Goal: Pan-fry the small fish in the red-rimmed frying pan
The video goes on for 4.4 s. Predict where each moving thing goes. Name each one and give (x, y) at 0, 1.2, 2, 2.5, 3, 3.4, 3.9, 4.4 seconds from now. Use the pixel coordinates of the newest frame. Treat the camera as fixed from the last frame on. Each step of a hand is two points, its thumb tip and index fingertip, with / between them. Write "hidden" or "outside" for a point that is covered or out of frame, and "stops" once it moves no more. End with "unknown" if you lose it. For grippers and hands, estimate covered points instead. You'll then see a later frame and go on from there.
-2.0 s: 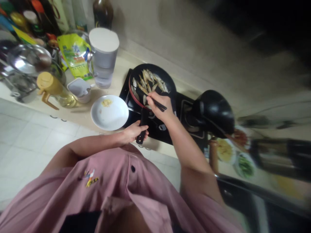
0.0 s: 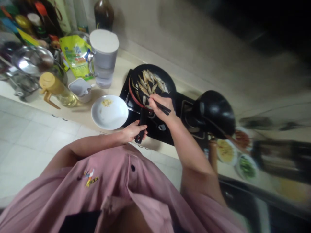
pair of dark chopsticks: (157, 104) (157, 104) (158, 106) (171, 111) (165, 116) (166, 114) (165, 120) (161, 116)
right hand: (150, 99)/(147, 101) (154, 102)/(151, 104) (153, 103)/(151, 103) (168, 108)/(165, 109) (160, 111)/(157, 111) (161, 109)/(158, 110) (158, 115)/(154, 113) (158, 112)/(154, 111)

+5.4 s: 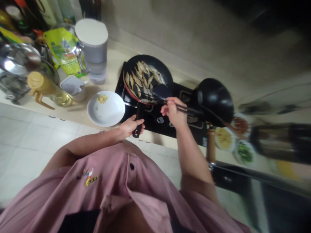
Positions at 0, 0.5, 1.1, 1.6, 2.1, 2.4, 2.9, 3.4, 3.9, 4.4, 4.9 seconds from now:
pair of dark chopsticks: (168, 104) (164, 108) (164, 111) (175, 108) (171, 114) (170, 114) (170, 113) (178, 111) (185, 107) (178, 109) (185, 115)
small fish: (146, 101) (148, 101) (147, 101) (147, 101) (147, 101) (147, 100) (147, 100) (147, 100) (148, 100) (148, 99) (152, 96)
right hand: (167, 99)/(164, 102) (162, 103)/(159, 104) (160, 109)/(158, 107) (173, 104)/(169, 105) (168, 111)/(165, 109) (167, 111)/(164, 110) (167, 111)/(165, 109) (176, 107)/(172, 107) (185, 101)/(181, 107) (178, 104)/(174, 108) (184, 111)/(180, 109)

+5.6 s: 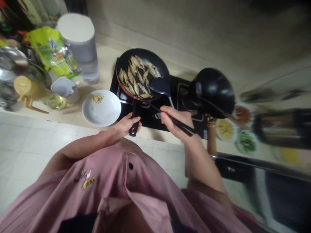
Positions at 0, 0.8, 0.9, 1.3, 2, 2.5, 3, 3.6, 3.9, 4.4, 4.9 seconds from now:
pair of dark chopsticks: (169, 117) (181, 106) (181, 104) (174, 100) (169, 108) (167, 107) (173, 107) (172, 104) (187, 113) (177, 103) (189, 112)
right hand: (162, 114)/(158, 110) (180, 99)/(177, 105) (179, 97)/(175, 103) (176, 95)/(173, 100) (169, 105)/(165, 106) (164, 103)/(161, 104) (173, 103)/(169, 106) (177, 98)/(174, 102) (183, 104)/(178, 107) (175, 96)/(172, 103) (184, 103)/(180, 107)

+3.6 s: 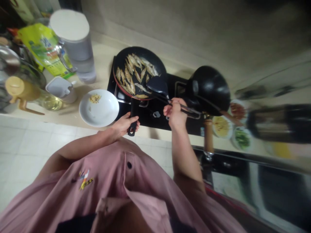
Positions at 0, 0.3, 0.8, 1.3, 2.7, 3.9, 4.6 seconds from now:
pair of dark chopsticks: (170, 103) (184, 111) (175, 102) (186, 110) (172, 98) (182, 92) (187, 72)
small fish: (141, 87) (140, 89) (140, 89) (144, 89) (135, 91) hidden hidden
right hand: (175, 97)/(172, 101) (180, 102)/(176, 106) (172, 95)/(170, 101) (182, 102)/(177, 106) (172, 90)/(169, 96) (181, 84)/(174, 86) (188, 68)/(187, 70)

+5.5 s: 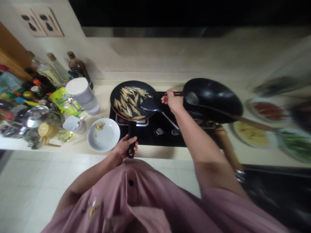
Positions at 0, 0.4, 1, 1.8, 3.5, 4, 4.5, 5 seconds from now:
pair of dark chopsticks: (168, 94) (166, 97) (158, 95) (168, 93) hidden (152, 91) (148, 91) (150, 87)
small fish: (139, 90) (139, 90) (139, 90) (145, 94) hidden (147, 95) stops
right hand: (167, 90)/(166, 93) (163, 92)/(161, 96) (153, 93)/(152, 96) (168, 90)/(167, 92) unknown

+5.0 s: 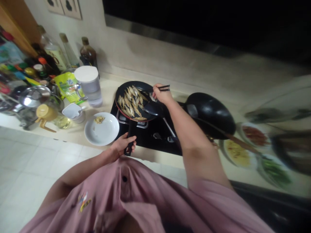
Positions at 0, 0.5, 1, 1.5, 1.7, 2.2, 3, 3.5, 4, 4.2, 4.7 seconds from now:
pair of dark chopsticks: (158, 89) (162, 94) (171, 91) (159, 93) (167, 90) (176, 100) (174, 99) (176, 98) (169, 95) (169, 96) (174, 94)
small fish: (152, 98) (152, 97) (151, 98) (152, 97) (152, 97) (151, 96) (147, 95) stops
right hand: (153, 87)/(152, 91) (158, 92)/(156, 95) (166, 86)/(165, 91) (157, 90)/(156, 94) (163, 88)/(161, 92) (180, 98)/(178, 98) (174, 93)/(175, 97) (177, 95)/(176, 98) (168, 91)/(166, 94) (166, 91)/(165, 96) (172, 89)/(170, 94)

